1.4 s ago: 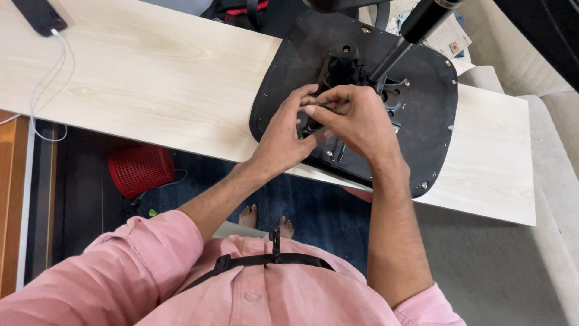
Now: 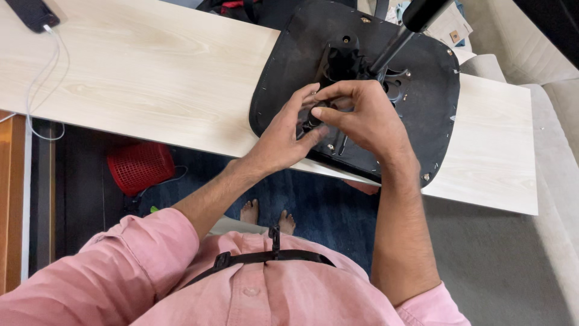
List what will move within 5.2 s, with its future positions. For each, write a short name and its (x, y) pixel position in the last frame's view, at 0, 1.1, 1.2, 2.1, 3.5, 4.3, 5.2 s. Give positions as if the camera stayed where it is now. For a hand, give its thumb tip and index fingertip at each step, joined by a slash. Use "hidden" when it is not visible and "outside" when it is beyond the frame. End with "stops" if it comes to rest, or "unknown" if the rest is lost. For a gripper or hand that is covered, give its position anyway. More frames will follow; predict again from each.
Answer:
black-handled screwdriver: (314, 118) (318, 115) (316, 115) (322, 102) (317, 108) (308, 99) (308, 104)
left hand: (327, 130)/(319, 85) (328, 127)/(325, 82) (332, 128)/(322, 84) (322, 117)/(322, 84) (321, 123)/(314, 85) (313, 117)/(306, 86) (320, 118)/(313, 80)
right hand: (316, 113)/(318, 98) (316, 108)/(315, 93) (321, 109)/(326, 102) (308, 108)/(314, 87) (306, 112)/(312, 95) (301, 105)/(310, 89) (303, 100)/(298, 85)

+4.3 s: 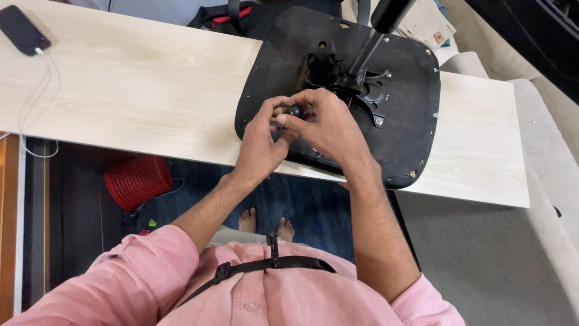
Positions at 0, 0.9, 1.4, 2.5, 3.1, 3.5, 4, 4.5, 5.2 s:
black-handled screwdriver: (292, 113) (291, 118) (290, 117) (308, 109) (311, 109) (307, 110) (312, 114) (314, 113) (310, 108)
left hand: (298, 130)/(290, 100) (304, 132)/(296, 95) (299, 136)/(292, 98) (313, 129)/(311, 99) (310, 124)/(305, 99) (312, 126)/(307, 91) (317, 130)/(320, 95) (325, 131)/(321, 101) (314, 125)/(316, 86)
right hand: (284, 120)/(293, 104) (284, 115)/(280, 101) (283, 125)/(284, 105) (296, 111)/(304, 95) (303, 116)/(304, 97) (297, 114)/(296, 90) (297, 111)/(303, 96) (311, 107)/(321, 104) (308, 112)/(310, 95)

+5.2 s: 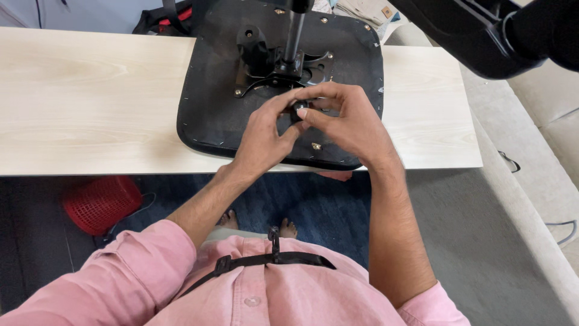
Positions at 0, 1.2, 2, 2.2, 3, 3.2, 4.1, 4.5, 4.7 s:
black-handled screwdriver: (299, 110) (304, 113) (305, 116) (304, 121) (307, 117) (309, 112) (306, 119) (306, 120) (311, 115)
left hand: (304, 126)/(301, 88) (310, 127)/(301, 82) (308, 131)/(302, 85) (317, 138)/(300, 83) (312, 130)/(303, 85) (307, 125)/(304, 86) (314, 131)/(300, 84) (315, 134)/(299, 78) (313, 129)/(311, 106)

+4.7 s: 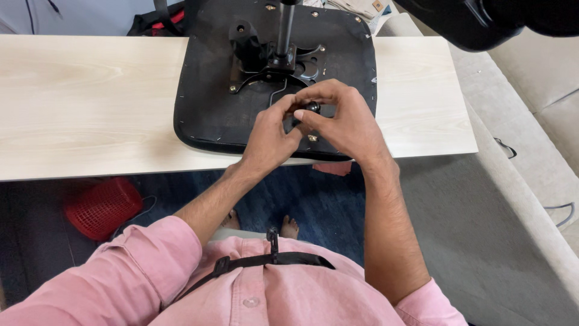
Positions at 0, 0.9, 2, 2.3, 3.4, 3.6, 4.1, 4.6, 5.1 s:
black-handled screwdriver: (308, 110) (300, 112) (297, 115) (298, 118) (306, 120) (304, 119) (303, 119) (294, 111) (296, 107)
left hand: (311, 124)/(308, 101) (306, 124)/(300, 104) (298, 129)/(285, 90) (305, 130)/(285, 92) (314, 135)/(293, 100) (308, 128)/(295, 96) (311, 132)/(294, 94) (303, 122)/(290, 88) (300, 119)/(286, 81)
right hand: (294, 112)/(296, 96) (293, 117)/(286, 104) (289, 123)/(283, 108) (285, 126)/(288, 106) (299, 125)/(302, 112) (300, 126)/(293, 111) (298, 121)/(292, 104) (290, 121)/(291, 101) (288, 116)/(288, 93)

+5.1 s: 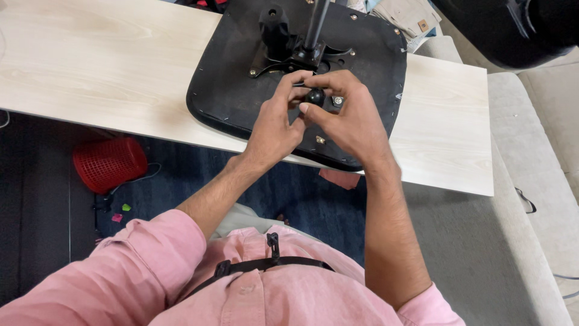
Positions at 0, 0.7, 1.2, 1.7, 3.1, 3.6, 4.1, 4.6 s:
black-handled screwdriver: (313, 99) (313, 104) (316, 100) (311, 100) (312, 107) (307, 111) stops
left hand: (315, 113)/(309, 70) (319, 119)/(306, 74) (316, 115)/(310, 72) (314, 118)/(307, 70) (316, 122)/(309, 80) (317, 124)/(307, 76) (322, 132)/(307, 85) (319, 126)/(309, 84)
right hand: (303, 106)/(309, 83) (302, 108)/(312, 94) (300, 107)/(305, 83) (302, 106)/(303, 85) (300, 108)/(302, 91) (303, 110)/(301, 96) (308, 112)/(311, 99) (312, 109)/(324, 103)

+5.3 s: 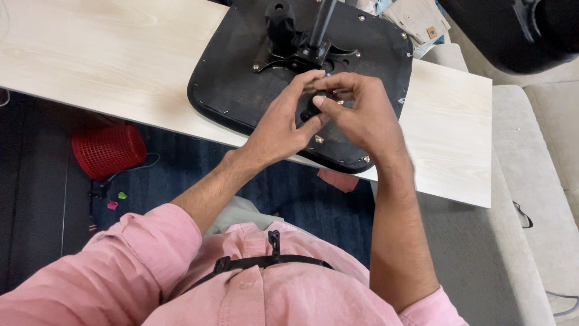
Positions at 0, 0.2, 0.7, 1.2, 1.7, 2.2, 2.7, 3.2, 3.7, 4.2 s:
black-handled screwdriver: (316, 104) (316, 100) (317, 97) (318, 95) (315, 94) (310, 91) (314, 92) (303, 91) stops
left hand: (327, 120)/(321, 73) (322, 115)/(319, 78) (326, 110)/(322, 67) (325, 108)/(319, 69) (326, 114)/(314, 71) (319, 106)/(302, 62) (316, 109)/(308, 66) (309, 105)/(305, 61) (306, 105)/(306, 52) (310, 106)/(302, 52)
right hand: (311, 99)/(310, 83) (314, 100)/(322, 90) (311, 95)/(313, 82) (315, 93)/(320, 79) (313, 90)/(321, 82) (308, 95)/(323, 90) (306, 93)/(317, 80) (299, 81)/(304, 71) (301, 82)/(301, 67) (296, 90)/(308, 77)

